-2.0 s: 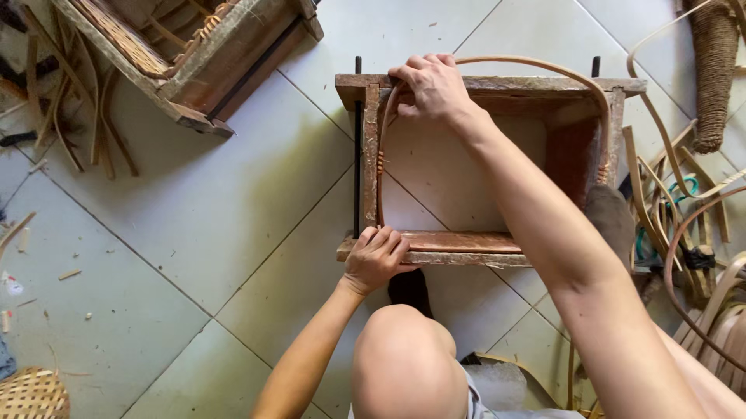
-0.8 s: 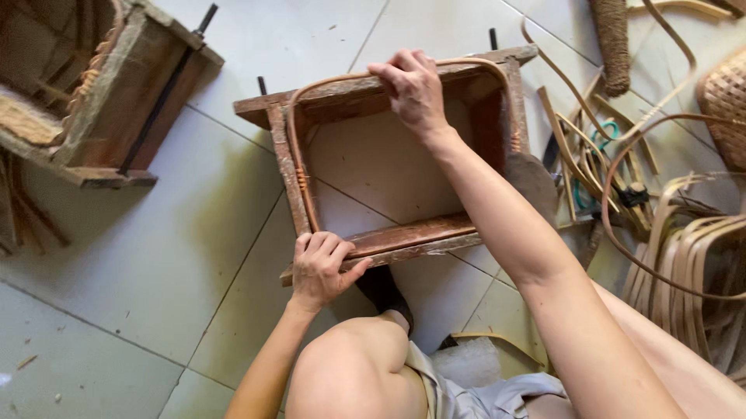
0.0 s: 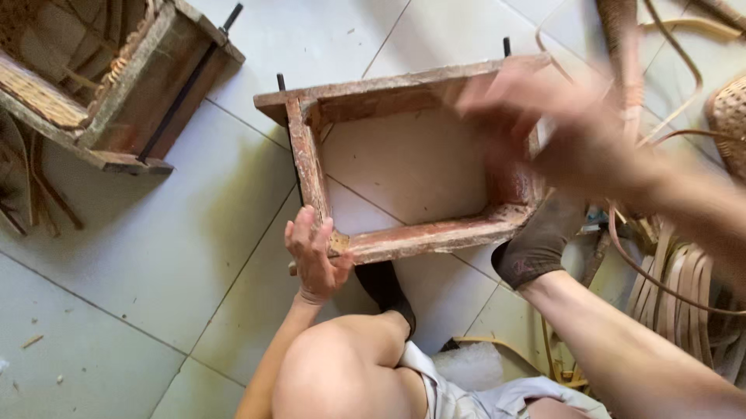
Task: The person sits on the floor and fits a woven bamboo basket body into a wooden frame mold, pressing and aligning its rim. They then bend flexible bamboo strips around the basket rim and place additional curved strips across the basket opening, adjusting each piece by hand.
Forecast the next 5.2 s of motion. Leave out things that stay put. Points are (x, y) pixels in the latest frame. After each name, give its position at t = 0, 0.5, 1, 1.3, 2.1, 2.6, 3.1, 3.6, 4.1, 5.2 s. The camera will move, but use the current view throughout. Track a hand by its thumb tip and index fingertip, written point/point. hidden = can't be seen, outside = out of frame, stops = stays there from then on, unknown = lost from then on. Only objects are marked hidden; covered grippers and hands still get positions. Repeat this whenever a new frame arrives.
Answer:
wooden frame mold: (414, 165) (417, 162) (415, 158) (416, 159) (398, 157) (412, 185) (405, 204) (379, 216) (377, 217) (405, 190)
bound bamboo rim hoop: (559, 58) (469, 73) (564, 101) (668, 236) (643, 239) stops
left hand: (349, 252)/(324, 222) (326, 276)/(306, 256) (328, 262)/(310, 249) (381, 319)/(367, 290) (319, 240)/(308, 232) (295, 159)/(283, 154) (242, 152)/(261, 157) (221, 170)/(231, 173) (222, 172)/(232, 176) (271, 152)/(280, 160)
right hand: (454, 179)/(435, 157) (446, 136)/(440, 125) (561, 162)/(584, 149) (570, 318)/(598, 318) (467, 105)/(462, 82) (489, 196)/(500, 179) (418, 120)/(407, 103) (414, 63)/(385, 69) (412, 70)/(389, 77) (401, 69)/(403, 72)

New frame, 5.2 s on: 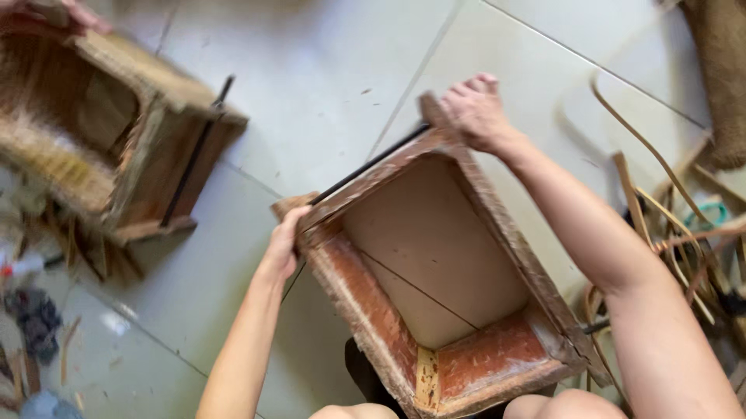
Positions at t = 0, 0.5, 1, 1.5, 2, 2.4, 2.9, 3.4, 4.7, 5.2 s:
wooden frame mold: (437, 262) (447, 260) (410, 267) (399, 268) (407, 274) (414, 279) (429, 274) (439, 264) (381, 231) (434, 247)
bound bamboo rim hoop: (688, 320) (688, 320) outside (743, 369) stops
black metal socket wrench: hidden hidden hidden hidden (515, 116) (453, 106) (476, 98) (526, 69) hidden (580, 397)
left hand: (303, 207)/(315, 209) (324, 198)/(336, 205) (287, 212)/(292, 209) (274, 206)/(280, 203) (281, 209)/(292, 205) (277, 216)/(290, 215) (294, 214)/(305, 210) (299, 202)/(309, 204) (332, 299)/(328, 266) (411, 377)/(411, 347)
right hand: (444, 106)/(447, 108) (450, 111)/(456, 99) (660, 260)/(656, 257) (597, 294)/(626, 273) (511, 117)/(506, 103) (431, 121)/(422, 118) (438, 102)/(441, 105) (492, 81)/(493, 83) (524, 279)/(512, 268) (593, 354)/(623, 334)

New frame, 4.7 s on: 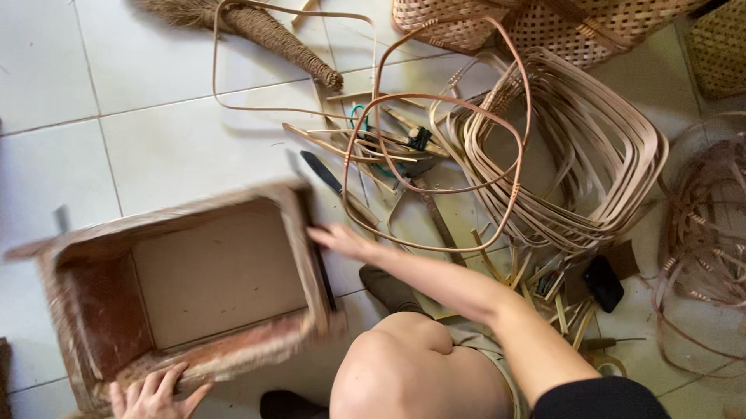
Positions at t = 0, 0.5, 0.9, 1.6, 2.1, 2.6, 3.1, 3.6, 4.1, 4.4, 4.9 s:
wooden frame mold: (192, 297) (198, 264) (200, 243) (238, 239) stops
bound bamboo rim hoop: (431, 172) (431, 172) (457, 124) (179, 223) (184, 228) (194, 234) (192, 235) (191, 237) (219, 250) (210, 260) (211, 263)
left hand: (209, 381)/(181, 362) (272, 363)/(247, 344) (254, 341)/(240, 328) (199, 342)/(190, 340) (238, 343)/(204, 349) (236, 348)/(206, 352) (238, 344)/(206, 349) (241, 340)/(208, 346) (266, 352)/(235, 358) (267, 358)/(237, 363) (271, 363)/(239, 367)
right hand: (308, 232)/(308, 233) (396, 232)/(396, 205) (413, 211)/(402, 198) (278, 277)/(257, 284) (270, 278)/(258, 277) (315, 198)/(294, 158) (314, 202)/(293, 183) (331, 225)/(316, 219) (355, 228)/(353, 217) (354, 248)/(331, 246) (138, 216)/(116, 220)

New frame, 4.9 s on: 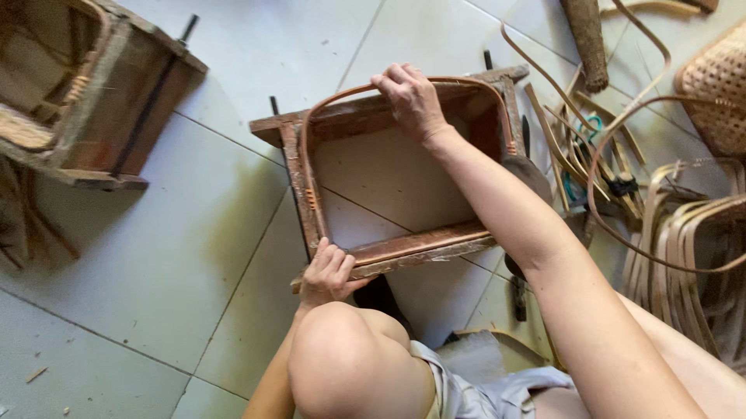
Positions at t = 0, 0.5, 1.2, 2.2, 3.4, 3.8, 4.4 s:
bound bamboo rim hoop: (406, 166) (402, 169) (463, 25) hidden hidden hidden hidden
bound bamboo rim hoop: hidden hidden hidden hidden hidden outside (655, 248)
bound bamboo rim hoop: hidden hidden hidden hidden hidden outside (664, 256)
left hand: (369, 277)/(349, 260) (367, 280)/(347, 265) (372, 266)/(359, 229) (360, 258)/(356, 239) unknown
right hand: (383, 85)/(368, 75) (392, 98)/(376, 93) outside (632, 133)/(620, 109) outside outside (604, 329)/(601, 312)

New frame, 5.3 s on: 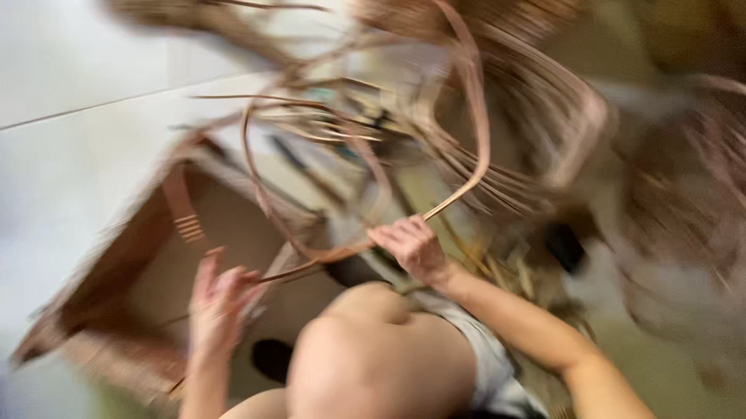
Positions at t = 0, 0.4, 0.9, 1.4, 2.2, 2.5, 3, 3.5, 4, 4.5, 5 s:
bound bamboo rim hoop: (280, 192) (264, 183) (240, 175) (186, 175) (165, 226) (158, 227) (157, 236) (170, 241) (167, 252) (168, 248) (178, 243)
bound bamboo rim hoop: (367, 145) (622, 270) (586, 285) hidden hidden hidden hidden hidden hidden hidden hidden
left hand: (232, 278)/(216, 252) (218, 297)/(206, 274) (203, 300)/(185, 274) (162, 312)/(134, 289) (187, 352)/(180, 343) (222, 349)/(189, 347) (223, 348)/(194, 353) (222, 347)/(194, 353) (221, 348)/(192, 358) (222, 348)/(193, 360) (226, 349)/(197, 355)
right hand: (391, 245)/(376, 232) (539, 280)/(543, 267) (524, 273)/(542, 254) (283, 250)/(245, 259) (258, 284)/(225, 300) (248, 294)/(224, 300) (246, 206)/(226, 173) (290, 197)/(265, 177) (301, 218)/(293, 214) (302, 222)/(297, 216) (116, 179)/(75, 187)

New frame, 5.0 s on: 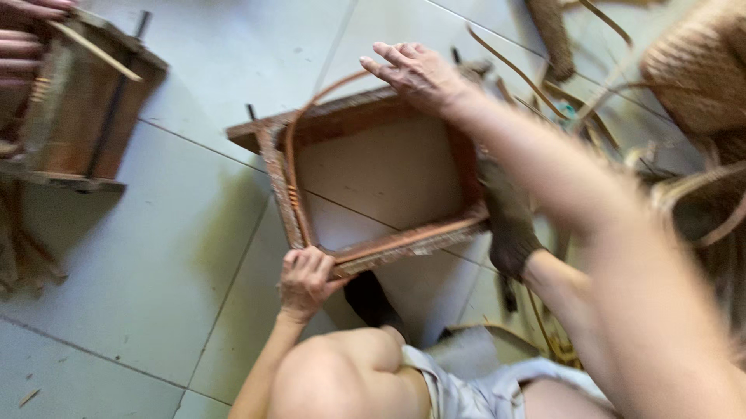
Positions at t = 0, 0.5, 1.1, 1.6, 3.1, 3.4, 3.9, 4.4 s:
bound bamboo rim hoop: (385, 163) (389, 173) (380, 171) (373, 180) (382, 174) (383, 173) (384, 172) (386, 181)
left hand: (351, 275)/(330, 261) (293, 168)/(252, 149) (371, 123)/(369, 111) (375, 131)/(368, 127) (355, 213)/(343, 200) (349, 279)/(333, 260) (362, 262)/(344, 240) (384, 130)/(354, 105)
right hand: (398, 81)/(369, 64) (381, 120)/(364, 111) (403, 122)/(389, 109) (479, 121)/(475, 78) (503, 166)/(502, 129) (524, 224)/(509, 188) (486, 237)/(477, 220) (387, 260)/(394, 249)

